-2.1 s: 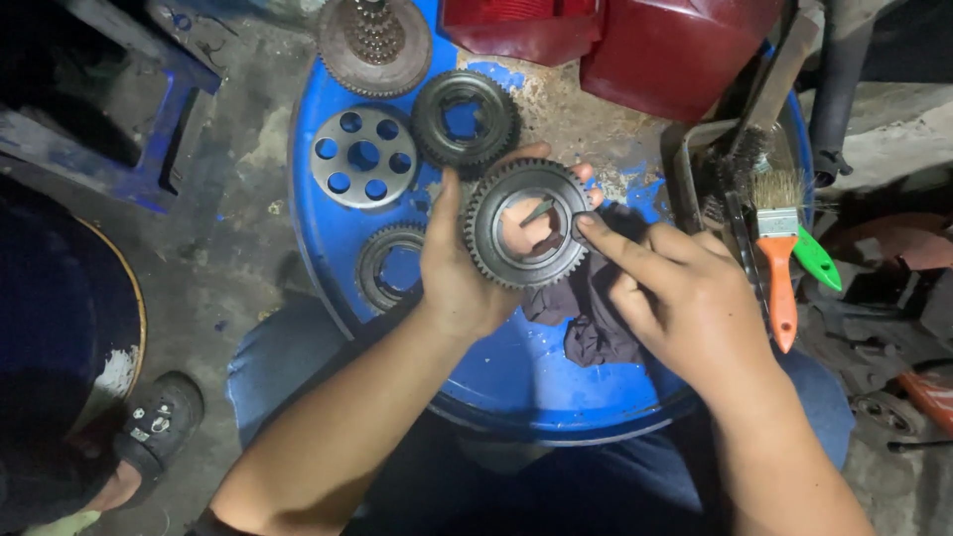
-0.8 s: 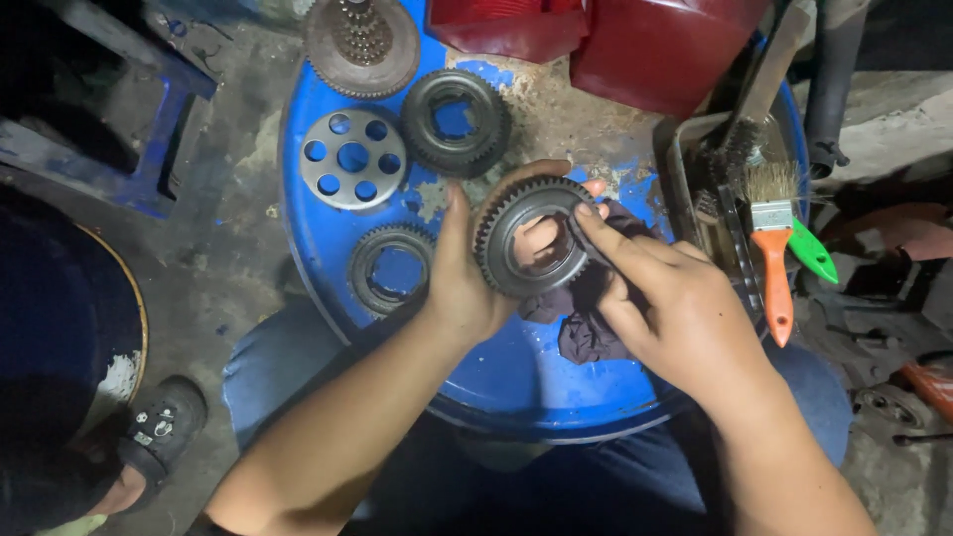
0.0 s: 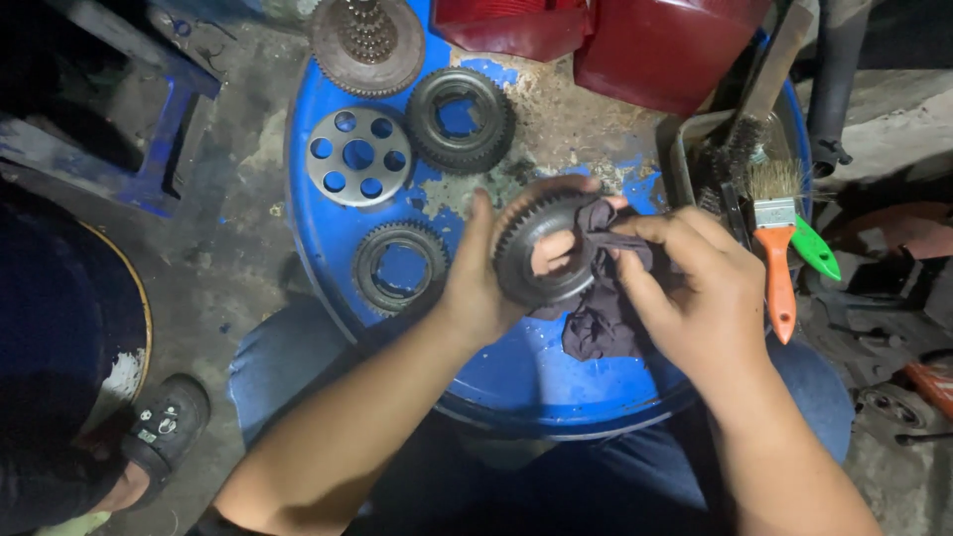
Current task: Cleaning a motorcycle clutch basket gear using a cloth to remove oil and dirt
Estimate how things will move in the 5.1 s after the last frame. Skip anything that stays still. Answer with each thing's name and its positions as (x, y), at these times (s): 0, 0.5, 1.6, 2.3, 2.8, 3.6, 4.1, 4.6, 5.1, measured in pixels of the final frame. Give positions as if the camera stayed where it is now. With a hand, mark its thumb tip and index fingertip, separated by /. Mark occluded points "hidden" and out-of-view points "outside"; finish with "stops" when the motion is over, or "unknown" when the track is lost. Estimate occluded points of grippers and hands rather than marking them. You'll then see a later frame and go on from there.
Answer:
steel ring gear: (551, 247) (573, 272) (571, 269) (565, 265) (557, 264) (540, 243) (555, 254) stops
dark purple cloth: (608, 295) (602, 283) (600, 279) (608, 303) (578, 278) (597, 281) (580, 272) (581, 258) (581, 264)
left hand: (478, 191)/(590, 188) (520, 230)/(609, 209) (517, 221)/(602, 212) (507, 211)/(609, 205) (498, 211)/(575, 196) (467, 189)/(575, 177) (492, 196)/(578, 185) (489, 197)/(577, 187) (483, 193)/(576, 187)
right hand: (622, 246)/(623, 235) (553, 297)/(536, 297) (557, 300)/(538, 295) (626, 243)/(630, 233) (539, 320)/(526, 302) (574, 297)/(581, 220) (531, 354)/(526, 280) (530, 352)/(538, 235) (528, 359)/(529, 254)

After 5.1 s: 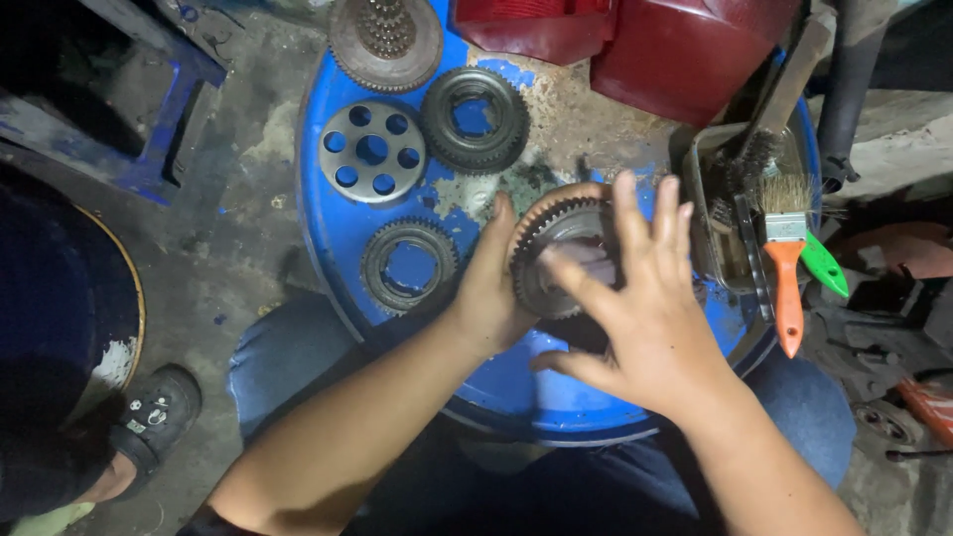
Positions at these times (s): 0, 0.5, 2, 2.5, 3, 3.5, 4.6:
left hand: (503, 195)/(597, 194) (516, 199)/(615, 201) (505, 195)/(588, 185) (510, 199)/(597, 191) (514, 202)/(597, 188) (516, 198)/(602, 193) (517, 206)/(603, 196)
right hand: (537, 364)/(545, 259) (539, 329)/(582, 214) (537, 374)/(533, 282) (547, 349)/(546, 253) (557, 301)/(597, 195) (542, 336)/(554, 226) (541, 330)/(557, 227)

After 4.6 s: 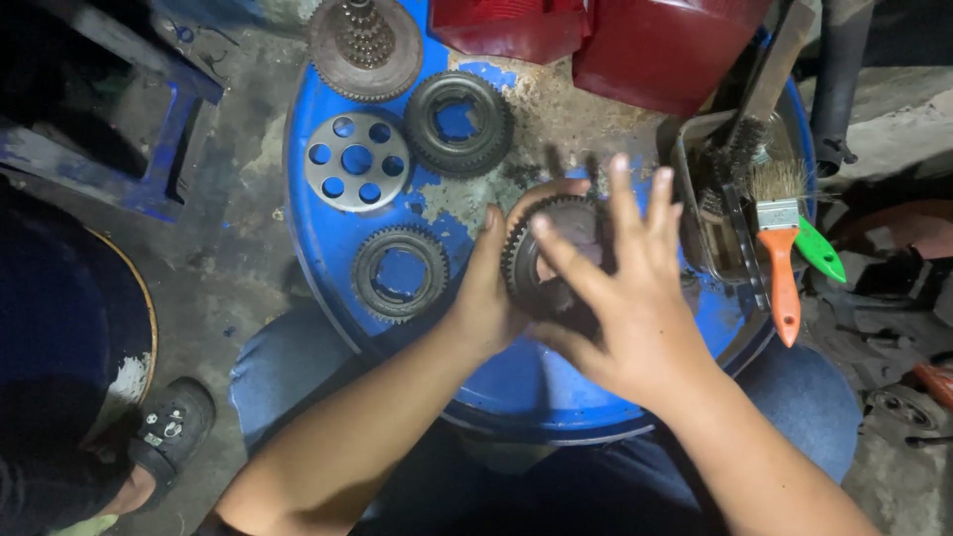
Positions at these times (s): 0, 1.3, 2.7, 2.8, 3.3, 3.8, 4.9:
steel ring gear: (560, 256) (552, 253) (558, 247) (560, 250) (557, 252) (555, 247) (547, 241)
dark purple cloth: (587, 256) (573, 261) (588, 261) (588, 240) (571, 248) (590, 245) (588, 280)
left hand: (494, 208)/(580, 193) (475, 204)/(572, 185) (488, 203)/(578, 179) (492, 204)/(583, 188) (488, 205)/(584, 183) (484, 198)/(575, 182) (469, 189)/(568, 170)
right hand: (531, 329)/(537, 226) (518, 336)/(517, 246) (542, 290)/(570, 189) (530, 322)/(541, 212) (518, 345)/(517, 239) (529, 312)/(542, 209) (581, 330)/(569, 295)

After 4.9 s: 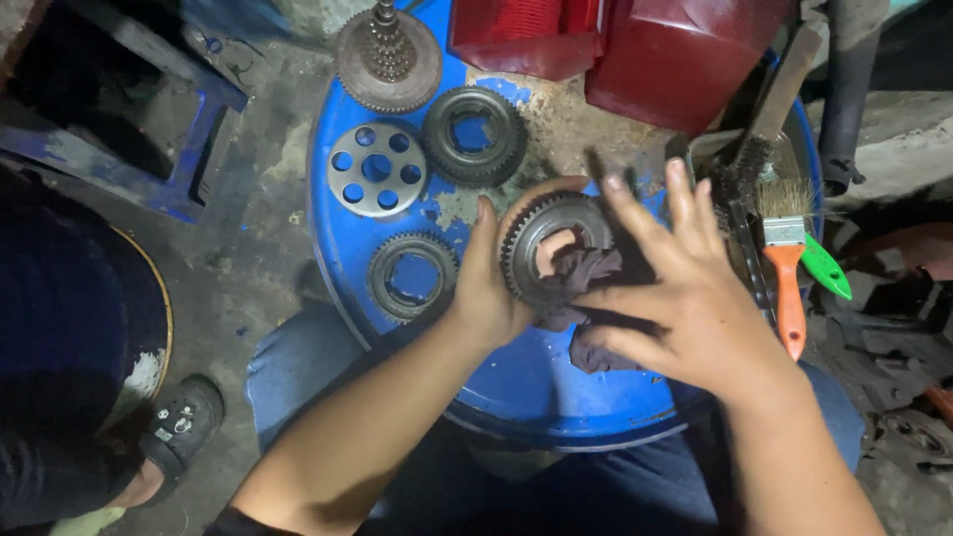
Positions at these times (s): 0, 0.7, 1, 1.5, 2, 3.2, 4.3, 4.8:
steel ring gear: (557, 250) (565, 256) (556, 250) (535, 231) (562, 252) (571, 262) (562, 256) (563, 257)
dark purple cloth: (596, 289) (592, 269) (602, 304) (597, 310) (589, 301) (595, 319) (587, 317) (588, 317)
left hand: (484, 199)/(579, 183) (505, 206)/(584, 194) (493, 200)/(581, 183) (459, 179)/(555, 163) (510, 207)/(586, 189) (516, 215)/(588, 198) (502, 202)/(580, 189) (506, 202)/(581, 192)
right hand: (588, 337)/(576, 303) (554, 323)/(540, 236) (596, 293)/(592, 219) (604, 296)/(590, 231) (582, 314)/(571, 219) (555, 363)/(533, 288) (570, 357)/(548, 311) (559, 362)/(534, 277)

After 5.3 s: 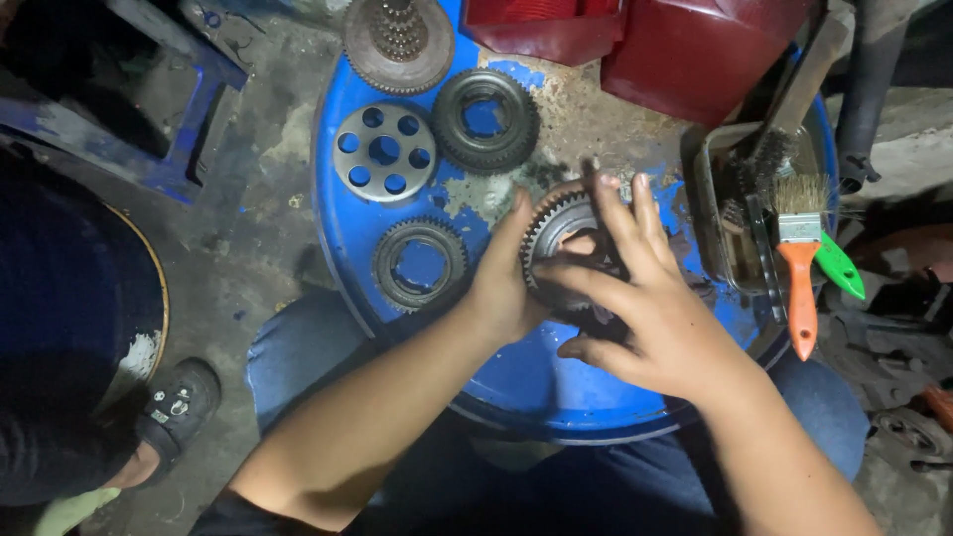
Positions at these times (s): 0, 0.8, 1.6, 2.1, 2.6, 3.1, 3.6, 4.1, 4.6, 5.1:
steel ring gear: (578, 250) (564, 231) (569, 241) (570, 238) (591, 271) (581, 250) (575, 246) (597, 275) (594, 262) (592, 264)
dark purple cloth: (600, 313) (609, 303) (622, 309) (636, 302) (626, 313) (652, 266) (626, 318) (612, 331) (667, 265) (623, 322)
left hand: (523, 191)/(596, 183) (490, 167)/(590, 165) (499, 171)/(603, 173) (507, 174)/(600, 174) (562, 218)/(643, 215) (521, 185)/(613, 179) (517, 176)/(607, 175) (558, 227)/(644, 221) (551, 202)/(632, 199) (559, 223)/(632, 209)
right hand: (562, 349)/(544, 279) (599, 317)/(595, 289) (634, 261)/(648, 178) (661, 241)/(673, 234) (630, 244)/(640, 241) (568, 298)/(563, 303) (630, 251)/(640, 250) (591, 275)/(593, 266) (572, 294)/(570, 299) (631, 242)/(637, 247)

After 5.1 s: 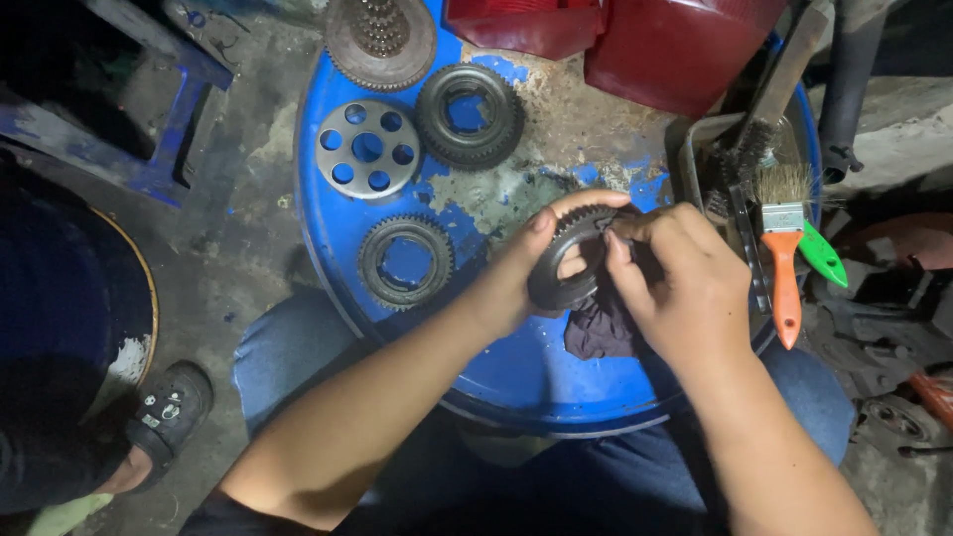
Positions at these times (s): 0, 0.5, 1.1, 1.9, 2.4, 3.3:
steel ring gear: (576, 258) (548, 228) (585, 264) (561, 241) (557, 238) (581, 264)
dark purple cloth: (608, 314) (611, 268) (594, 325) (632, 251) (606, 310) (590, 318)
left hand: (542, 217)/(615, 202) (478, 168)/(565, 154) (535, 224)/(629, 206) (507, 183)/(592, 173) (502, 170)/(587, 166) (548, 208)/(626, 215)
right hand: (615, 234)/(620, 239) (572, 291)/(579, 279) (579, 268)/(584, 267) (539, 291)/(538, 289) (603, 251)/(610, 246) (565, 274)/(566, 274)

